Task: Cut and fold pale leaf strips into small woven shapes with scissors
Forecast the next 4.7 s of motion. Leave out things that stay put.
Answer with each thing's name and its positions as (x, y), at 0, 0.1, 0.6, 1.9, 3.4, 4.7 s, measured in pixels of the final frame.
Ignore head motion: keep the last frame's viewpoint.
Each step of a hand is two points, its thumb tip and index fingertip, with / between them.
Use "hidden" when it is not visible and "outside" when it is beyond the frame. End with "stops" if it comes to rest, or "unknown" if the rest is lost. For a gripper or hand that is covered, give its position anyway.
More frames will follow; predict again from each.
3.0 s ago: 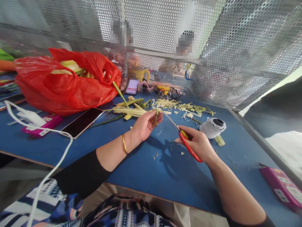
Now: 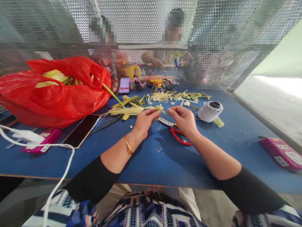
small woven leaf shape: (159, 110) (162, 112) (164, 112) (150, 106) stops
left hand: (164, 112)/(161, 112) (165, 115)/(163, 113) (164, 112)/(162, 113) (152, 105)/(151, 107) (151, 107)/(153, 106) (150, 106)/(151, 108)
right hand: (167, 110)/(166, 114) (169, 108)/(168, 110) (168, 112)/(170, 114) (171, 133)/(170, 119) (170, 130)/(168, 122) (177, 127)/(177, 120)

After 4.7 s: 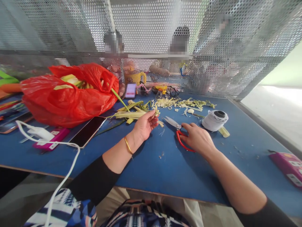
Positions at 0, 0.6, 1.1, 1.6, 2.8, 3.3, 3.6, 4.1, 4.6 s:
small woven leaf shape: (156, 112) (166, 119) (165, 121) hidden hidden hidden hidden hidden hidden
rolled pale husk bundle: (130, 115) (130, 115) (130, 115) (130, 115) (130, 115) (130, 115) (130, 115) (136, 114) (150, 117)
left hand: (155, 111)/(155, 113) (168, 120)/(166, 120) (166, 118)/(163, 120) (163, 119)/(161, 120) unknown
right hand: (181, 134)/(180, 127) (168, 122)/(169, 122) (163, 123)/(168, 125) (187, 102)/(189, 102) (175, 123)/(173, 120) (174, 124)/(172, 121) (173, 126)/(172, 122) (173, 127)/(172, 127) (172, 127)/(170, 125)

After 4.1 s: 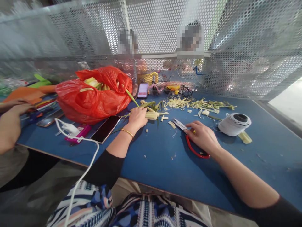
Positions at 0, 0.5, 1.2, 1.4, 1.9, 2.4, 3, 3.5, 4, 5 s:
rolled pale husk bundle: (148, 115) (162, 118) (174, 116) (167, 120) (171, 125) (172, 124) (160, 120) (160, 115) (161, 115) (153, 126)
wide pale leaf with green tip: hidden hidden hidden hidden hidden hidden (177, 124) (197, 113) (204, 117) (177, 127)
left hand: (148, 121)/(150, 114) (161, 119)/(162, 120) (168, 119)/(167, 118) (180, 128)/(176, 130) (182, 130)/(178, 131) (175, 126)/(174, 125) (167, 121)/(166, 121) (159, 122)/(158, 114) (163, 126)/(163, 119) (177, 130)/(176, 134)
right hand: (185, 129)/(184, 129) (185, 129)/(182, 127) (178, 128)/(183, 130) (174, 131)/(180, 132) (176, 133)/(178, 138) (181, 131)/(182, 135) (185, 126)/(186, 131) (207, 119)/(203, 122) (217, 118)/(213, 121) (185, 124)/(188, 127)

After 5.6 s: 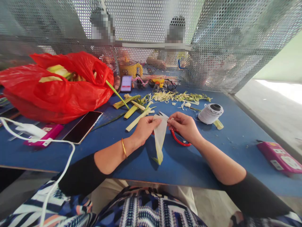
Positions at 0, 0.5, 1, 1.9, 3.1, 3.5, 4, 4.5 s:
wide pale leaf with green tip: (160, 136) (148, 126) (141, 116) (158, 136) (160, 142) (157, 140) (154, 138) (152, 134)
left hand: (162, 120)/(163, 123) (151, 111)/(151, 112) (139, 102)/(138, 105) (162, 119)/(161, 121) (163, 121)/(161, 126) (162, 118)/(160, 125) (159, 116)/(158, 123) (156, 113)/(153, 121)
right hand: (166, 121)/(169, 122) (201, 177)/(206, 178) outside/(280, 183) (162, 118)/(163, 116) (162, 122)/(164, 124) (161, 121)/(164, 120) (161, 124)/(163, 124) (156, 129)/(159, 125)

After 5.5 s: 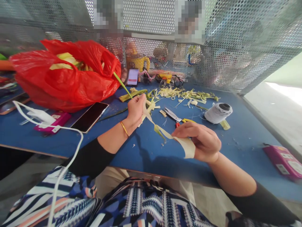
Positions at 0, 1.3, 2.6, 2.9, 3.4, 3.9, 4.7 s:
rolled pale husk bundle: (147, 113) (147, 113) (157, 100) (159, 102) (151, 99) (157, 96) (161, 108)
wide pale leaf with green tip: (182, 144) (164, 136) (168, 131) stops
left hand: (147, 91)/(144, 101) (168, 117)/(168, 119) (154, 107)/(152, 109) (163, 107)/(158, 106) (153, 102)/(152, 103) (158, 102)/(156, 104) (165, 108)/(163, 110)
right hand: (176, 142)/(176, 142) (161, 129)/(161, 127) (167, 125)/(169, 123) (165, 103)/(166, 107) (174, 99)/(174, 100) (158, 106)/(160, 102) (165, 101)/(167, 104)

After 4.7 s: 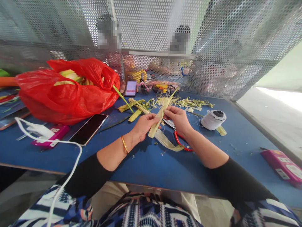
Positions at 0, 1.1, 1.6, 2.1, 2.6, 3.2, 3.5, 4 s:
rolled pale husk bundle: (159, 118) (155, 122) (150, 116) (140, 113) (141, 106) (128, 117) stops
long pale leaf strip: (164, 106) (163, 112) (159, 118) (171, 110) (175, 111) (162, 111) (161, 110) (160, 108)
left hand: (162, 118)/(160, 119) (158, 114)/(160, 118) (153, 110)/(155, 115) (138, 106)/(141, 110) (144, 104)/(141, 99) (160, 116)/(158, 120) (157, 113)/(154, 119) (158, 115)/(154, 119)
right hand: (162, 111)/(164, 113) (164, 108)/(166, 111) (162, 113)/(162, 115) (187, 100)/(186, 103) (184, 101)/(186, 102) (161, 110)/(165, 112) (159, 115)/(164, 118) (158, 124)/(161, 125)

